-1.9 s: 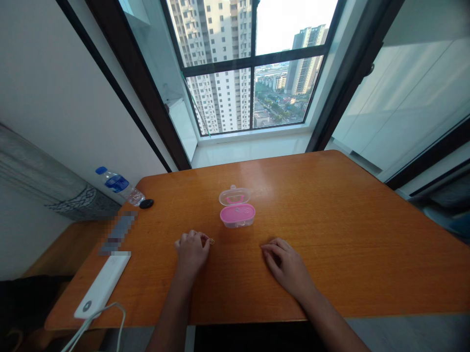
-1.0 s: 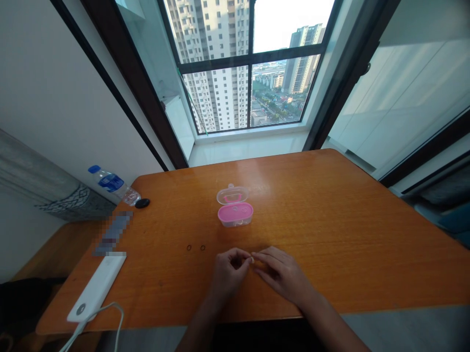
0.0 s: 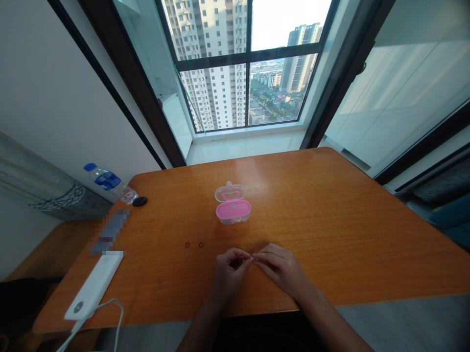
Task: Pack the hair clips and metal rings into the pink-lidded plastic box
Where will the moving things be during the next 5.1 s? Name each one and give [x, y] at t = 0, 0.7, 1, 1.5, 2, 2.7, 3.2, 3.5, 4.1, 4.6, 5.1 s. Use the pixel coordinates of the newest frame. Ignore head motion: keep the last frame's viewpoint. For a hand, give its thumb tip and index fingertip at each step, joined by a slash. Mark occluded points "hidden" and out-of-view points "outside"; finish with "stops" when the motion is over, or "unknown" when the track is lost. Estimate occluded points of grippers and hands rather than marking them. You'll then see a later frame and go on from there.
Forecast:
small silver ring: hidden [252, 257] [242, 248] [230, 241] [249, 254] hidden hidden hidden hidden hidden hidden
small silver ring: hidden hidden [262, 247] [265, 244] [255, 256] hidden hidden hidden hidden hidden hidden
left hand: [251, 260]/[250, 261] [250, 258]/[249, 260] [240, 249]/[236, 251] [228, 242]/[223, 244] [248, 256]/[245, 258] [251, 260]/[249, 262] [238, 250]/[238, 248] [236, 248]/[235, 247] [235, 248]/[234, 247] [235, 248]/[234, 247] [240, 250]/[241, 250]
right hand: [258, 264]/[252, 259] [258, 263]/[252, 259] [264, 252]/[264, 248] [266, 247]/[268, 247] [259, 260]/[256, 254] [256, 265]/[250, 258] [243, 218]/[242, 214] [229, 208]/[230, 205] [225, 210]/[226, 206] [239, 211]/[238, 208] [267, 258]/[261, 248]

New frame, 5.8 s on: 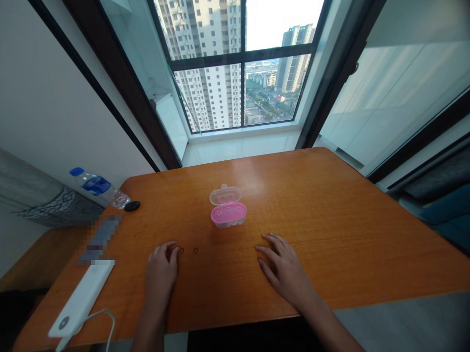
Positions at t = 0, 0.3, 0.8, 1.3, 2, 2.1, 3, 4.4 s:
small dark ring: [181, 250] [181, 250] hidden hidden hidden hidden [234, 254] [230, 251]
left hand: [177, 247]/[176, 245] [178, 247]/[178, 251] [189, 246]/[189, 251] [197, 248]/[197, 252] [246, 265]/[243, 267] [245, 265]/[242, 267] [231, 254]/[226, 256] [231, 254]/[224, 251]
right hand: [265, 260]/[258, 250] [265, 260]/[258, 250] [265, 260]/[258, 250] [265, 260]/[258, 250] [250, 272]/[243, 262] [250, 271]/[243, 261] [252, 258]/[249, 251] [246, 256]/[244, 259]

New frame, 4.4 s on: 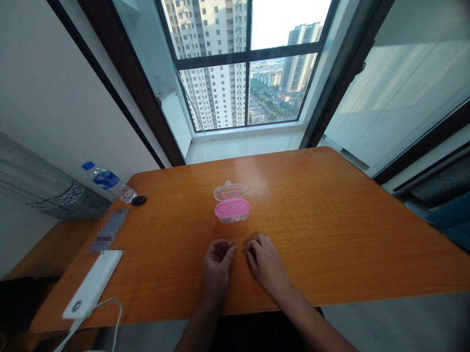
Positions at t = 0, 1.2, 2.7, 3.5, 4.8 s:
left hand: [234, 248]/[227, 245] [238, 251]/[231, 248] [238, 250]/[234, 249] [231, 222]/[215, 197] [230, 220]/[225, 202]
right hand: [249, 250]/[247, 253] [252, 251]/[249, 252] [235, 210]/[234, 212] [242, 219]/[252, 188] [234, 222]/[237, 206]

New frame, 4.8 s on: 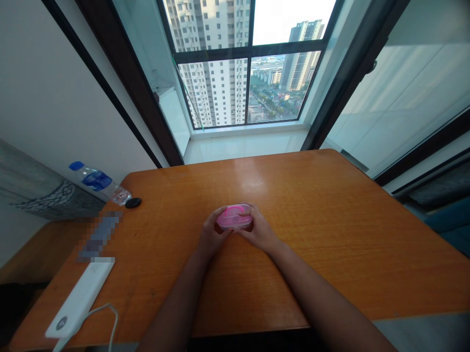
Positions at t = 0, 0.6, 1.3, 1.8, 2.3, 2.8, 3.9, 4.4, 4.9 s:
clear plastic box with hinged lid: [234, 218] [233, 218] [236, 218] [250, 207] [299, 189] [303, 194] stops
pink oval tray: [234, 215] [233, 216] [236, 215] [250, 205] [300, 187] [304, 190] stops
left hand: [231, 228]/[226, 209] [232, 227]/[226, 208] [237, 232]/[230, 212] [224, 220]/[219, 212] [203, 210]/[196, 218] [212, 212]/[205, 219] stops
right hand: [236, 230]/[239, 214] [236, 227]/[240, 215] [242, 230]/[242, 216] [256, 217]/[254, 201] [296, 194]/[308, 184] [261, 211]/[261, 214] [251, 218]/[262, 225] unknown

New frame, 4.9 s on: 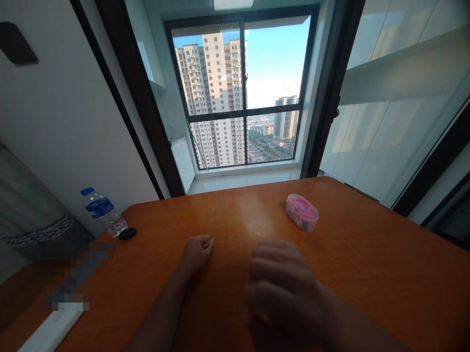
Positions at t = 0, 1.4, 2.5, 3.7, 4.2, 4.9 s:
clear plastic box with hinged lid: [303, 213] [260, 217] [233, 245] [237, 237] stops
pink oval tray: [303, 208] [259, 212] [232, 240] [237, 238] [235, 238] [230, 238]
left hand: [212, 241]/[202, 249] [216, 243]/[208, 248] [236, 260]/[232, 230] [232, 257]/[213, 218] [231, 256]/[222, 222] [226, 248]/[223, 229]

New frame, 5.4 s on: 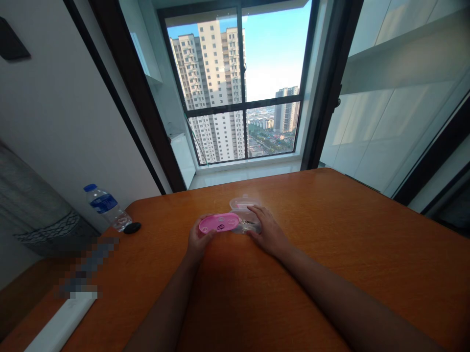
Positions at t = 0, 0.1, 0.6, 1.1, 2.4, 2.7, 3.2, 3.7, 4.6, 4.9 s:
pink oval tray: [220, 223] [218, 222] [218, 228] [228, 234] [229, 237] [207, 223] [200, 221] [200, 225] [203, 222] [205, 223]
left hand: [215, 229]/[212, 217] [214, 228]/[210, 215] [211, 227]/[211, 212] [229, 233]/[223, 212] [225, 233]/[223, 215] [201, 218]/[198, 213] [202, 220]/[191, 216] [199, 224]/[190, 219] [206, 227]/[199, 218] [204, 231]/[201, 220]
right hand: [251, 230]/[248, 208] [253, 228]/[250, 206] [240, 232]/[234, 237] [243, 228]/[233, 236] [234, 244]/[228, 248] [234, 246]/[231, 249] [228, 251]/[239, 269] [192, 277]/[197, 279] [261, 218]/[269, 204] [258, 222]/[258, 209]

